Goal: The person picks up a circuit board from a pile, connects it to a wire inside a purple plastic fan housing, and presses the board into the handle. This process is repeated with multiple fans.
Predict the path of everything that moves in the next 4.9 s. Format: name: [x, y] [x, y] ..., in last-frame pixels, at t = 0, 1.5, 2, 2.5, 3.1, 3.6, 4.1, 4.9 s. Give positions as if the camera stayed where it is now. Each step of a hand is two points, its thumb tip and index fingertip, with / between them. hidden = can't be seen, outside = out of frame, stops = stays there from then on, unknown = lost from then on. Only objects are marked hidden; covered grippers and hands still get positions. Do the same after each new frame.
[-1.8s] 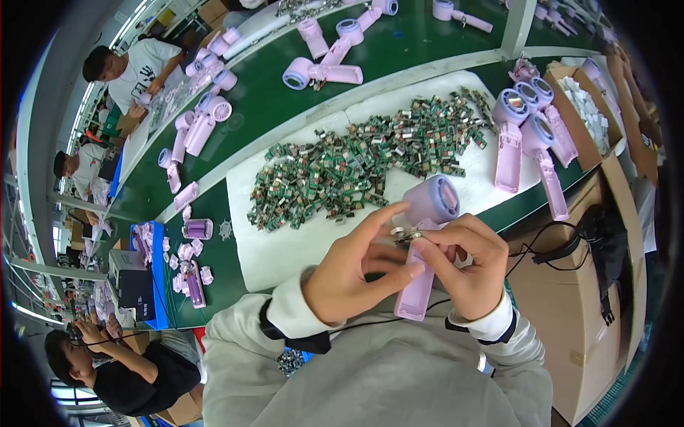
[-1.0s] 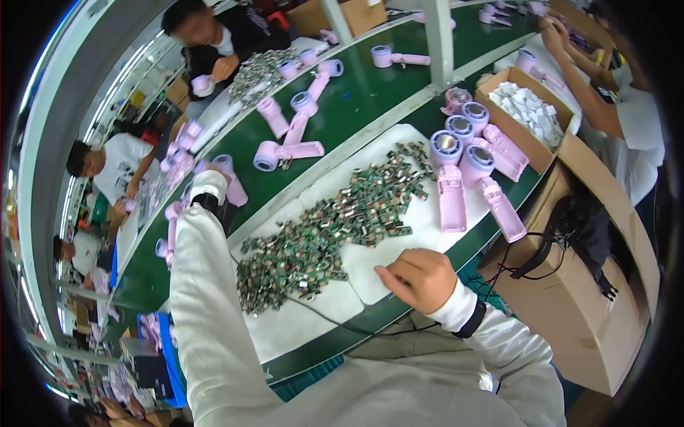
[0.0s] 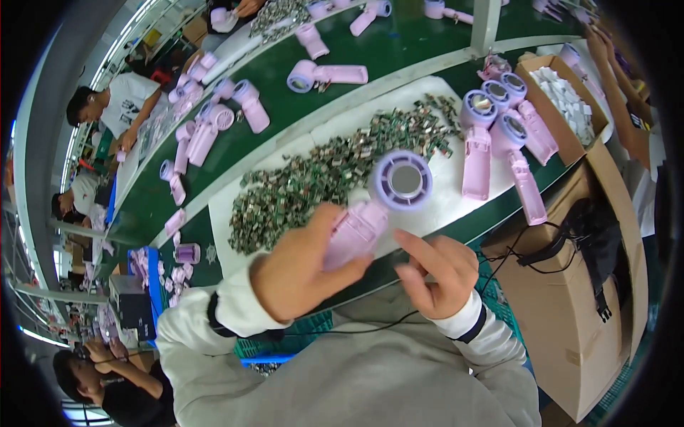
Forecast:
purple handheld fan housing: [376, 210] [394, 255] [403, 251] [394, 249] [408, 251] [399, 256] [390, 255] [394, 249]
small green circuit board: hidden hidden [324, 243] [361, 253] [381, 245] [374, 250] [371, 249] [376, 240]
left hand: [367, 262]/[345, 222] [325, 247]/[314, 233] [347, 257]/[341, 260] [362, 267]/[374, 245] [367, 259]/[382, 238] [360, 259]/[368, 233] [366, 257]/[377, 236] [371, 252]/[386, 230]
right hand: [393, 255]/[393, 226] [390, 253]/[387, 241] [404, 250]/[402, 242] [393, 251]/[393, 240] [396, 261]/[394, 254] [379, 271]/[379, 262] [388, 267]/[384, 251] [399, 252]/[401, 239]

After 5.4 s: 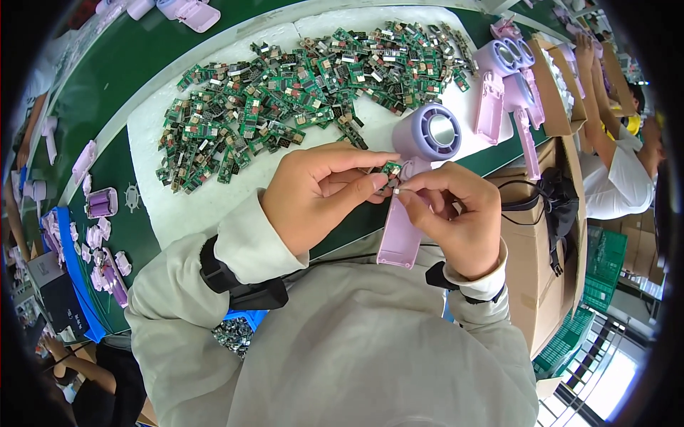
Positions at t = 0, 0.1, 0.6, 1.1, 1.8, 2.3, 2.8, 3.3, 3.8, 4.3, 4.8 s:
purple handheld fan housing: [413, 181] [412, 184] [410, 179] [423, 182] outside outside outside stops
purple handheld fan housing: outside outside outside outside outside outside outside [426, 172] [408, 171] [410, 174] [411, 168]
small green circuit board: [390, 171] [391, 173] [394, 176] [416, 172] outside outside outside outside stops
small green circuit board: hidden hidden hidden hidden hidden hidden hidden hidden [355, 145] [349, 149] [388, 211]
left hand: [379, 184]/[394, 158] [380, 187]/[394, 161] [376, 193]/[398, 162] [381, 192]/[420, 160] outside outside outside [386, 255]/[402, 244] [357, 173]/[355, 150] [351, 163]/[345, 145] [383, 226]/[393, 202]
right hand: [406, 203]/[409, 189] [411, 196]/[415, 181] [405, 190]/[411, 176] [410, 190]/[413, 176] [460, 150]/[475, 127] [414, 132]/[424, 110] [414, 131]/[418, 113] [448, 171]/[461, 141] [407, 178]/[409, 159] [395, 181]/[392, 168] [391, 170]/[398, 158]

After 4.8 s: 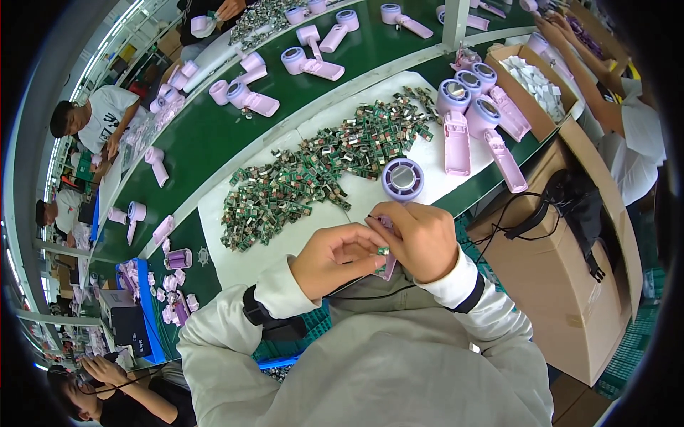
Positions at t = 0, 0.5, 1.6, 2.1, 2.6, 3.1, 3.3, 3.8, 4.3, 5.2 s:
purple handheld fan housing: [393, 217] [395, 216] [398, 221] [392, 224] [383, 222] [383, 217] [388, 222] [393, 216] [394, 216] [364, 160]
small green circuit board: [382, 254] [362, 214] [389, 209] [373, 206] [362, 210] [359, 209] [365, 218] [367, 212] [375, 211] [334, 142]
left hand: [378, 265]/[386, 246] [357, 224]/[363, 201] [370, 225]/[381, 197] [363, 210]/[371, 195] [350, 211]/[358, 200] [350, 215]/[355, 202] [358, 221]/[362, 206] [362, 219]/[365, 202] [364, 223]/[370, 203] [336, 168]/[346, 138]
right hand: [378, 222]/[380, 212] [386, 228]/[382, 217] [396, 226]/[397, 217] [396, 239]/[385, 222] [385, 236]/[378, 219] [380, 233]/[368, 223] [385, 224]/[383, 211] [387, 223]/[384, 211] [393, 218]/[392, 208] [418, 202]/[427, 197]

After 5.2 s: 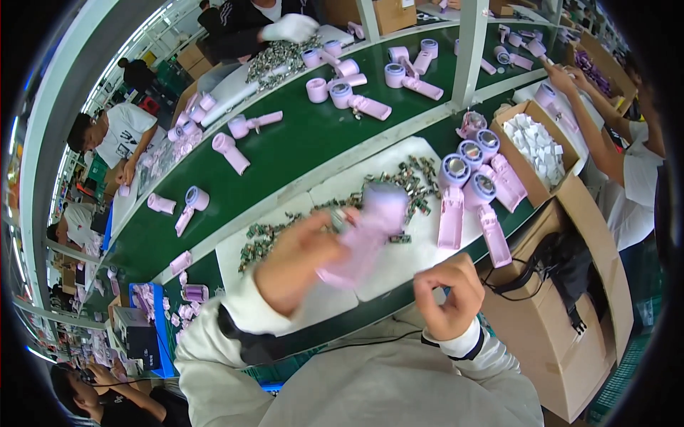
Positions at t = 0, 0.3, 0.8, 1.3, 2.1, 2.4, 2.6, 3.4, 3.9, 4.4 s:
purple handheld fan housing: [366, 233] [285, 133] hidden hidden [270, 154] [270, 154] [270, 154] hidden hidden hidden
purple handheld fan housing: [411, 82] [411, 82] [411, 82] [360, 131] [375, 294] [373, 292] [376, 293] [380, 294] [375, 293] [368, 282]
left hand: [340, 247]/[351, 214] [289, 134]/[282, 131] [394, 80]/[403, 66] [322, 122]/[358, 103] [343, 286]/[343, 265] [348, 284]/[348, 269] [343, 279]/[348, 261] [356, 324]/[350, 306] [349, 311]/[345, 295] [344, 300]/[349, 283]
right hand: [406, 279]/[414, 276] [385, 285]/[396, 284] [384, 290]/[395, 286] [401, 275]/[411, 246] [386, 305]/[370, 286] [376, 304]/[361, 291] [373, 306]/[366, 297] [377, 311]/[367, 298] [376, 307]/[358, 286] [384, 274]/[380, 238]

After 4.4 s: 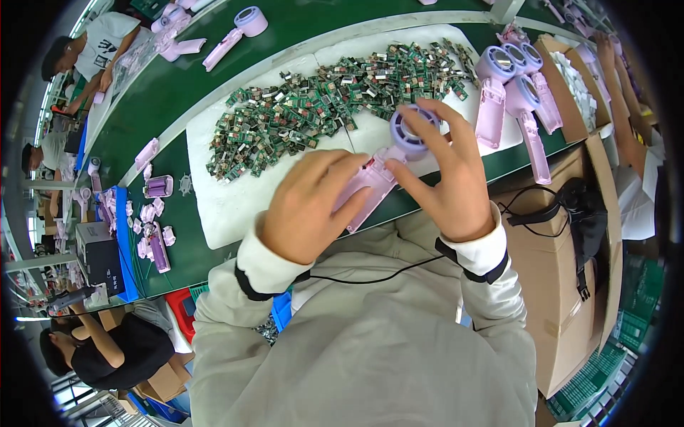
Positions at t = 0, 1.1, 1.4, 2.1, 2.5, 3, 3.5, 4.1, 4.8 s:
purple handheld fan housing: [387, 164] [388, 183] [388, 181] [388, 176] [397, 173] [390, 190] [418, 166] [420, 170] [422, 173]
small green circuit board: hidden hidden hidden hidden hidden hidden hidden [343, 116] [360, 154]
left hand: [349, 187]/[361, 161] [348, 205]/[373, 169] [352, 202]/[372, 168] [358, 189]/[377, 164] [357, 179]/[372, 156] [355, 182]/[361, 148] [385, 159]/[388, 142] [341, 120]/[346, 104] [362, 167]/[369, 152]
right hand: [408, 159]/[416, 102] [390, 191]/[432, 164] [390, 191]/[435, 163] [391, 185]/[434, 157] [400, 183]/[399, 152] [372, 197]/[371, 175] [411, 161]/[406, 151] [405, 169]/[407, 157] [406, 178]/[408, 166]

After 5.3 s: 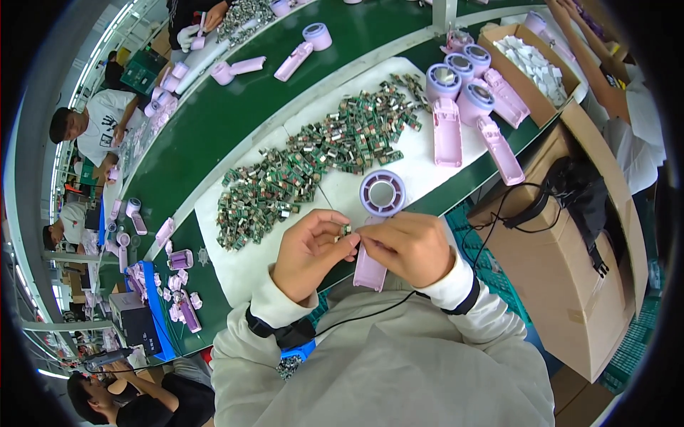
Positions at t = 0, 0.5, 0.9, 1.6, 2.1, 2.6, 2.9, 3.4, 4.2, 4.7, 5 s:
purple handheld fan housing: [376, 227] [377, 229] [381, 226] [393, 223] [395, 226] [395, 221] [400, 222] [401, 227] [403, 222] [398, 210] [397, 212]
small green circuit board: [345, 231] [345, 228] [349, 226] [349, 219] [366, 233] [374, 222] [375, 233] [378, 230] [381, 223] [371, 210] [373, 212]
left hand: [350, 240]/[345, 219] [352, 241]/[347, 221] [354, 238]/[348, 220] [347, 233]/[344, 205] [357, 246]/[361, 224] [367, 237]/[367, 214] [364, 241]/[369, 220] [365, 234]/[375, 222] [371, 226]/[379, 212] [368, 223]/[367, 202] [368, 224]/[367, 202]
right hand: [370, 242]/[367, 233] [372, 242]/[366, 233] [375, 239]/[370, 230] [379, 237]/[378, 225] [384, 239]/[382, 228] [385, 235]/[386, 227] [395, 238]/[393, 229] [392, 261]/[380, 249] [400, 244]/[390, 233] [398, 217]/[395, 202] [393, 221]/[389, 208]

